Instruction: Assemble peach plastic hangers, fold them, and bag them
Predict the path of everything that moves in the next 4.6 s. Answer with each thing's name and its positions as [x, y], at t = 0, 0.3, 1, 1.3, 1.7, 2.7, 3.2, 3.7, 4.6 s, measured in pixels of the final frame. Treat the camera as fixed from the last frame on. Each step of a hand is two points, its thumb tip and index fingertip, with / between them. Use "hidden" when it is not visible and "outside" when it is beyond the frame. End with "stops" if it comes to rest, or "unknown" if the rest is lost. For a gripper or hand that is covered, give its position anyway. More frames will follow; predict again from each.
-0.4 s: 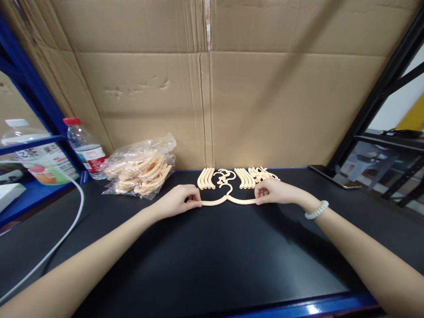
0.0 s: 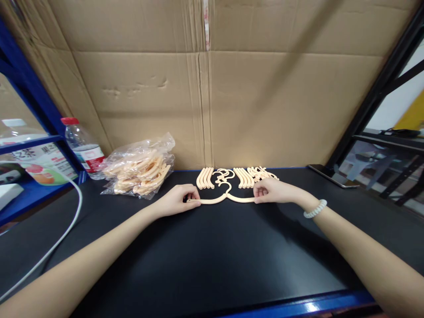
left hand: [201, 203]/[198, 203] [197, 196]/[195, 197] [195, 190]/[195, 191] [195, 190]/[194, 191] [196, 190]/[195, 191] [195, 191]/[195, 192] [194, 191]/[199, 188] [193, 190]/[201, 187] [196, 191]/[197, 194]
right hand: [256, 202]/[259, 201] [263, 203]/[261, 199] [268, 195]/[262, 197] [267, 195]/[261, 197] [266, 195]/[262, 198] [265, 195]/[262, 197] [263, 188]/[259, 190] [240, 176]/[233, 176] [234, 171]/[232, 173]

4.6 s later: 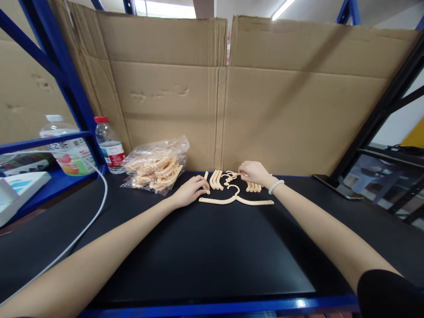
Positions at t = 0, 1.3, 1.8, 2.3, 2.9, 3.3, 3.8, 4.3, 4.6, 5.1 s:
peach plastic hanger arm: [205, 178] [218, 191] [218, 188] [220, 198] [219, 197] [219, 197] [221, 200] [220, 201] [220, 200] [220, 197]
peach plastic hanger hook: [233, 174] [238, 189] [243, 185] [247, 182] [248, 192] [248, 185] stops
left hand: [208, 189]/[208, 192] [224, 188]/[222, 172] [229, 193]/[223, 191] [235, 204]/[226, 204] [233, 203]/[226, 202] [234, 202]/[227, 202] [236, 204]/[229, 206] [235, 205]/[227, 207] [236, 205]/[227, 207] [236, 204]/[228, 201]
right hand: [242, 174]/[241, 176] [240, 194]/[240, 193] [240, 196]/[244, 191] [243, 199]/[249, 188] [240, 202]/[241, 202] [240, 200]/[241, 204] stops

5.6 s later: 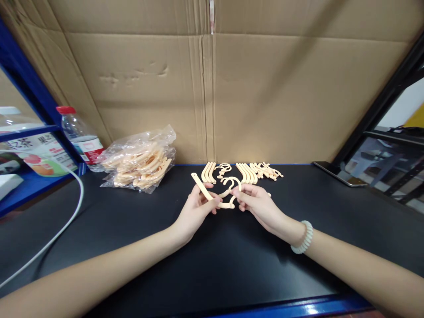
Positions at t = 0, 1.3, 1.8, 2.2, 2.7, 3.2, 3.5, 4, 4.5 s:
peach plastic hanger arm: [209, 196] [208, 187] [207, 187] [206, 186] [206, 187] stops
peach plastic hanger hook: [238, 184] [231, 183] [225, 182] [224, 182] [221, 188] [219, 192] stops
peach plastic hanger arm: [241, 172] [245, 171] [238, 169] [244, 173] [242, 180] [237, 184] [236, 184] [235, 190] [232, 189]
left hand: [223, 199]/[213, 188] [228, 203]/[224, 197] [228, 204]/[223, 198] [227, 205]/[223, 199] [228, 206]/[224, 202] [229, 209]/[225, 205] [229, 209]/[226, 205] [228, 207]/[222, 203] [227, 207]/[220, 204]
right hand: [231, 190]/[234, 197] [248, 173]/[243, 174] [249, 172]/[243, 172] [240, 189]/[245, 170] [231, 198]/[232, 189] [231, 197]/[228, 192] [230, 199]/[228, 194] [228, 202]/[226, 199] [226, 204]/[223, 200]

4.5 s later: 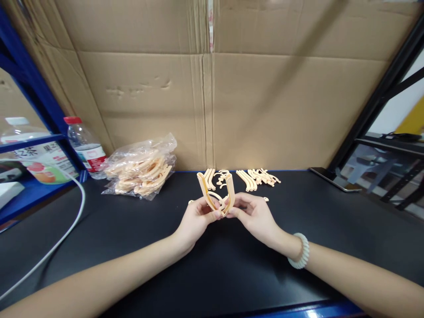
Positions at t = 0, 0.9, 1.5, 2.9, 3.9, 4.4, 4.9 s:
peach plastic hanger hook: [218, 196] [221, 186] [235, 172] [232, 186] stops
peach plastic hanger arm: [231, 195] [244, 189] [250, 189] [248, 200] stops
left hand: [227, 212]/[220, 210] [225, 205]/[221, 202] [206, 190]/[202, 187] [202, 203]/[201, 207] [204, 203]/[205, 205] stops
right hand: [225, 210]/[223, 206] [229, 202]/[235, 197] [256, 188]/[259, 184] [261, 203]/[263, 202] [262, 200]/[261, 201] stops

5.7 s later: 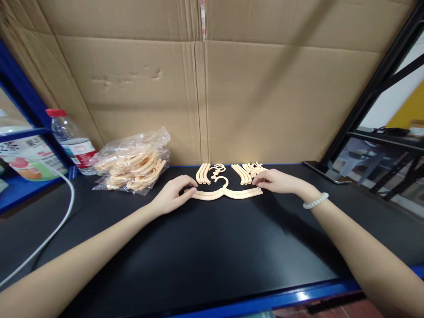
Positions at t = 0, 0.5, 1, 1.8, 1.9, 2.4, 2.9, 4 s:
left hand: [195, 189]/[196, 189] [179, 191]/[190, 190] [184, 197]/[193, 189] [188, 196]/[193, 189] [188, 196]/[193, 189] [187, 197]/[193, 188] [187, 197]/[193, 189] [193, 174]/[190, 173]
right hand: [259, 185]/[253, 188] [264, 189]/[256, 189] [266, 194]/[254, 189] [261, 190]/[258, 193] [261, 191]/[258, 193] [265, 192]/[255, 189] [265, 193]/[256, 190] [238, 173]/[233, 172]

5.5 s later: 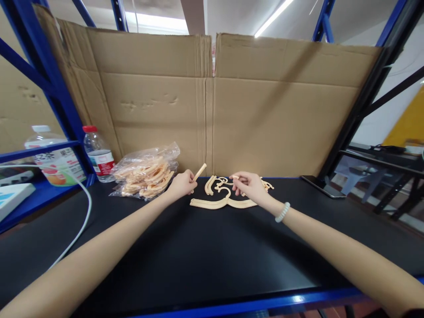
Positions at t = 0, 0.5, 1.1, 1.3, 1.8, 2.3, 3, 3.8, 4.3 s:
peach plastic hanger arm: [197, 175] [210, 200] [206, 202] [206, 202] [207, 206] [207, 208] [207, 214] [208, 211] [206, 207]
peach plastic hanger hook: [233, 178] [224, 191] [224, 193] [228, 194] [239, 196] [237, 191] [233, 193] stops
left hand: [198, 182]/[197, 178] [225, 211]/[218, 209] [223, 208]/[215, 207] [223, 207]/[214, 207] [224, 213]/[217, 211] [225, 213]/[218, 212] [225, 215]/[218, 217] [226, 214]/[218, 218] [225, 213]/[217, 214]
right hand: [232, 180]/[229, 180] [232, 200]/[226, 199] [231, 204]/[227, 198] [227, 210]/[227, 208] [229, 207]/[230, 208] [229, 207]/[228, 209] [227, 210]/[229, 213] stops

